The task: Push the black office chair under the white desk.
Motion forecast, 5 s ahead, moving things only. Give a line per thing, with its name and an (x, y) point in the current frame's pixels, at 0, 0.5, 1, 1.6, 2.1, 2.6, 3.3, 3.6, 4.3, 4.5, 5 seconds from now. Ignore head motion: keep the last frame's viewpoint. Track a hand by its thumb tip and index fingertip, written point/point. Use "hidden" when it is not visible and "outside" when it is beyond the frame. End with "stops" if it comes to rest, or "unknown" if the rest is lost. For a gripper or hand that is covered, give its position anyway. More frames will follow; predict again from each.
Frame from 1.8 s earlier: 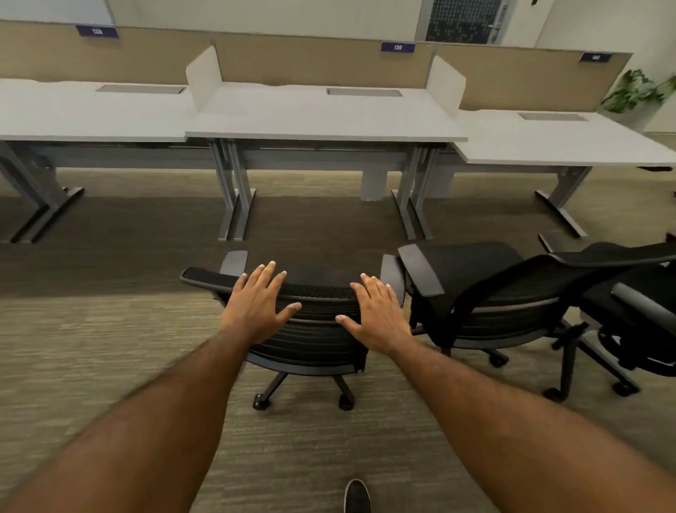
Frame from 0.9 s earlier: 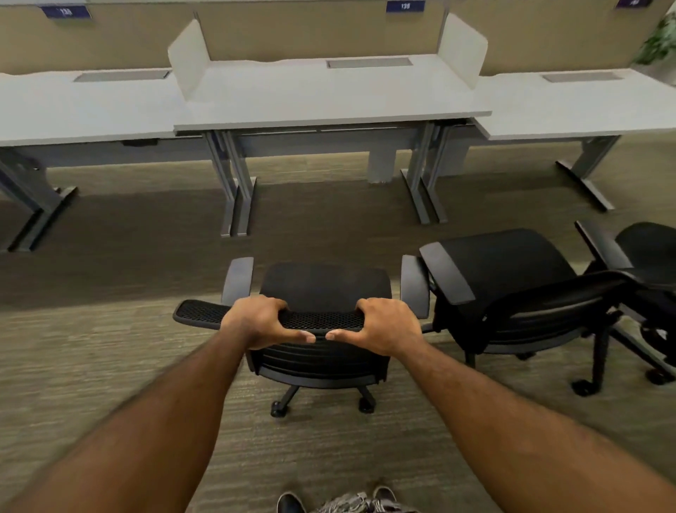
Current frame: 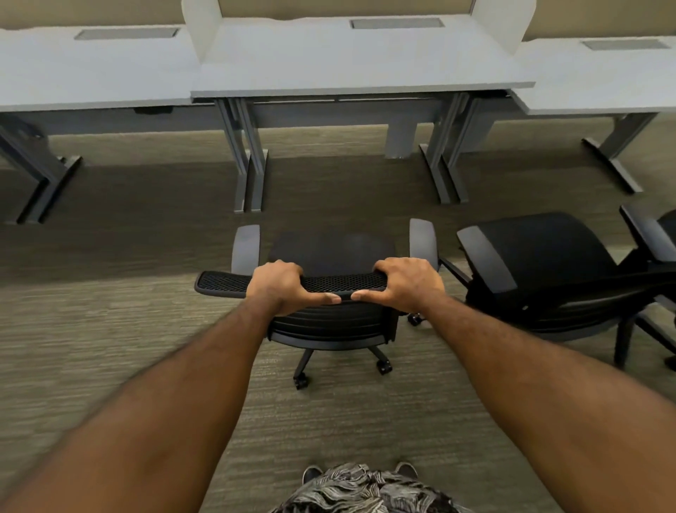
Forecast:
black mesh-back office chair: (333, 301) (285, 277) (249, 239) (213, 205) (133, 189) (56, 173) (1, 135) outside outside stops
left hand: (341, 300)/(298, 294) (260, 270)/(237, 267) (223, 233)/(204, 237) (183, 190)/(169, 208) (88, 173)/(88, 191) (11, 154)/(18, 175) outside outside outside outside outside
right hand: (351, 292)/(377, 277) (309, 259)/(334, 248) (270, 208)/(294, 215) (228, 166)/(247, 178) (146, 154)/(171, 167) (73, 138)/(104, 152) (13, 108)/(46, 124) outside/(18, 117) outside outside outside

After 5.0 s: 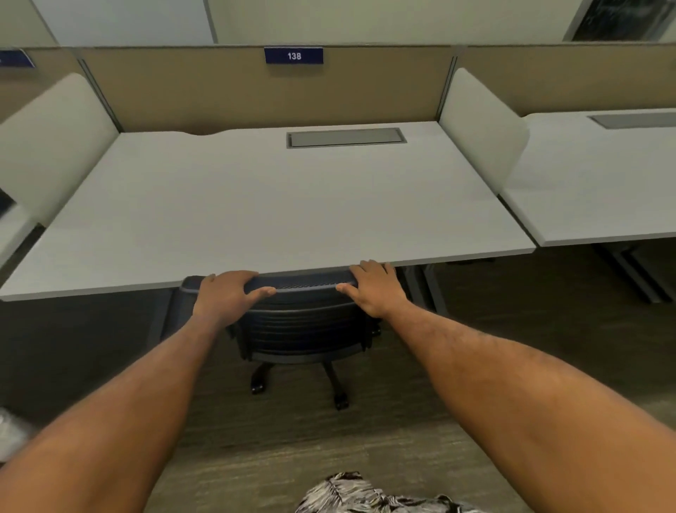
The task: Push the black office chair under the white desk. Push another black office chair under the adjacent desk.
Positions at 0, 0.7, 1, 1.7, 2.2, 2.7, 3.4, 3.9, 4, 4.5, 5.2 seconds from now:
black mesh-back office chair: (304, 323) (458, 309) stops
left hand: (274, 285)/(256, 277) (488, 375)/(476, 325) (638, 456)/(596, 392) outside outside outside unknown
right hand: (338, 283)/(352, 267) (508, 386)/(531, 351) (648, 480)/outside outside outside outside unknown

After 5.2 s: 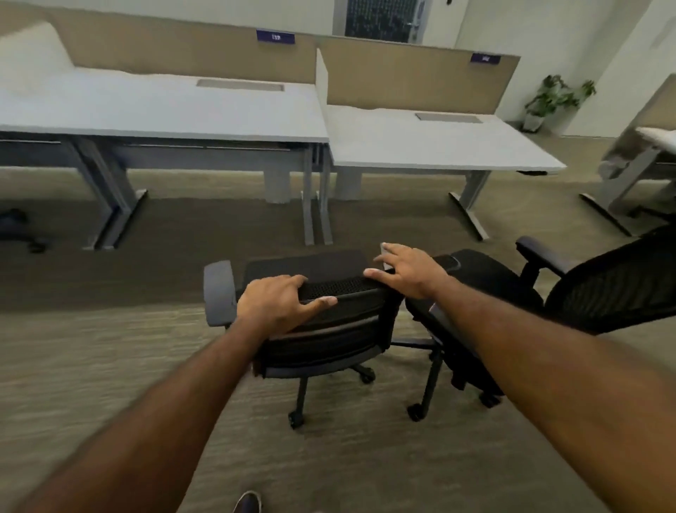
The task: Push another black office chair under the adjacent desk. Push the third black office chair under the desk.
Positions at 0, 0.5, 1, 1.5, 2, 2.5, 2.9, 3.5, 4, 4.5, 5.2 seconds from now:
black mesh-back office chair: (322, 319) (321, 320) (308, 291) (290, 261) (261, 228) (235, 202) (216, 187) (203, 179) (253, 180) stops
left hand: (334, 298)/(304, 285) (341, 302)/(296, 299) (316, 246)/(277, 252) (290, 197)/(255, 210) (253, 155)/(225, 169) (211, 121)/(196, 135) (173, 105)/(163, 116) (147, 98)/(144, 103) (224, 157)/(233, 140) (327, 222)/(344, 205) (509, 342)/(544, 330)
right hand: (365, 267)/(376, 258) (366, 271)/(390, 281) (338, 221)/(360, 230) (316, 177)/(328, 188) (274, 143)/(288, 157) (237, 118)/(251, 133) (201, 105)/(220, 121) (182, 97)/(198, 107) (247, 153)/(272, 145) (352, 246)/(384, 243) (531, 368)/(586, 388)

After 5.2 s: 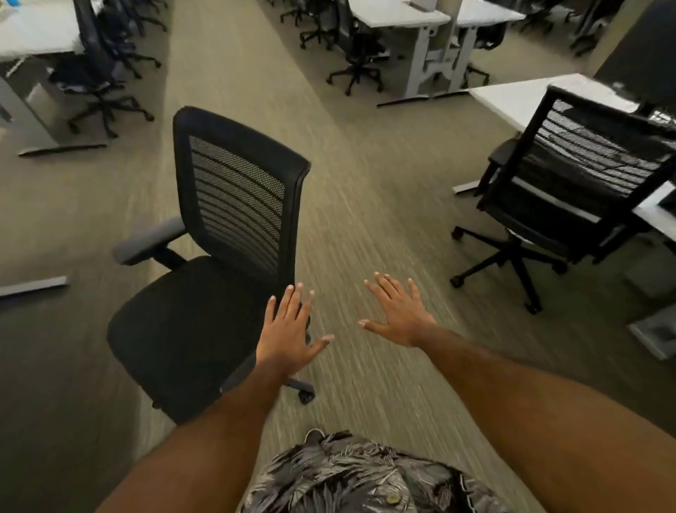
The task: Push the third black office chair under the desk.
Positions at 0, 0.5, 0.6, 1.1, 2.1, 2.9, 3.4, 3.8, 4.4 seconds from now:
black mesh-back office chair: (217, 286) (217, 286) (217, 286) (217, 286) (241, 273) (179, 284) (78, 312) (16, 307) outside
left hand: (331, 334)/(308, 291) (368, 261)/(345, 233) (378, 245)/(351, 221) (363, 183)/(330, 170) (270, 128)/(260, 164) (167, 167)/(152, 207) (28, 224)/outside outside outside
right hand: (361, 320)/(370, 277) (389, 243)/(388, 214) (397, 229)/(392, 204) (362, 161)/(348, 142) (220, 124)/(192, 125) (140, 156)/(135, 166) (40, 203)/(29, 209) outside outside

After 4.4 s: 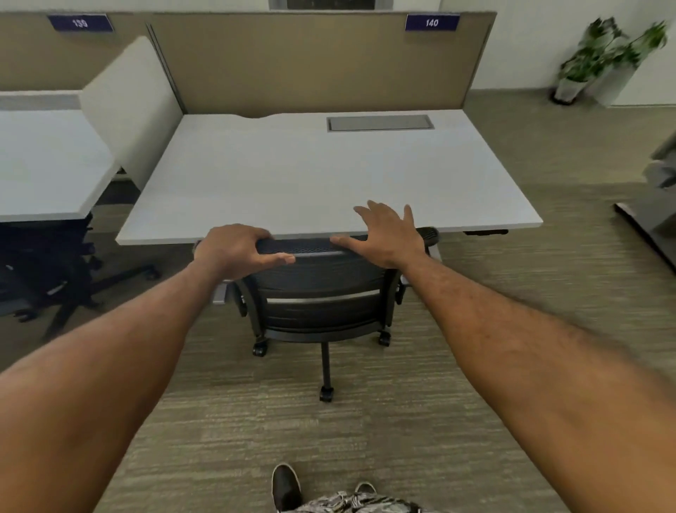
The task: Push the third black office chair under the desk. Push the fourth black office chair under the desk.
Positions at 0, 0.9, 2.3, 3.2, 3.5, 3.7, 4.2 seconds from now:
black mesh-back office chair: (322, 294) (330, 265) (294, 291) stops
left hand: (293, 255)/(272, 247) (306, 213)/(283, 209) outside outside outside outside outside
right hand: (334, 239)/(356, 210) (343, 194)/(362, 214) outside outside outside outside outside

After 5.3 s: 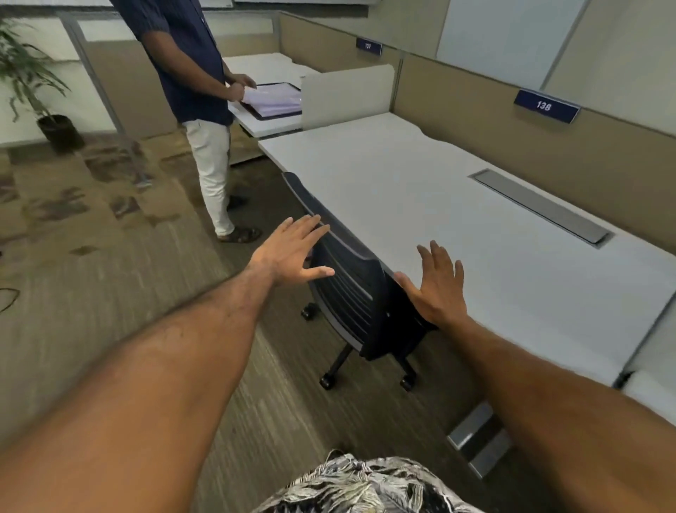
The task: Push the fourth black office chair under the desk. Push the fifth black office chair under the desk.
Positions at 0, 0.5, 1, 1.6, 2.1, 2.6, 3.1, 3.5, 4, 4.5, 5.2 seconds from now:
black mesh-back office chair: (354, 296) (354, 296) (351, 295) (352, 296) (357, 292) (371, 281) (371, 281) (371, 281) hidden hidden hidden
left hand: (332, 269)/(325, 223) (326, 220)/(332, 189) (310, 220)/(324, 207) (323, 216)/(331, 207) (328, 219)/(335, 208) (361, 260)/(389, 239) (453, 390)/(482, 365) outside unknown
right hand: (397, 270)/(418, 246) (379, 233)/(404, 219) (327, 232)/(356, 238) (333, 227)/(360, 239) (338, 230)/(369, 240) (385, 284)/(440, 290) outside outside unknown

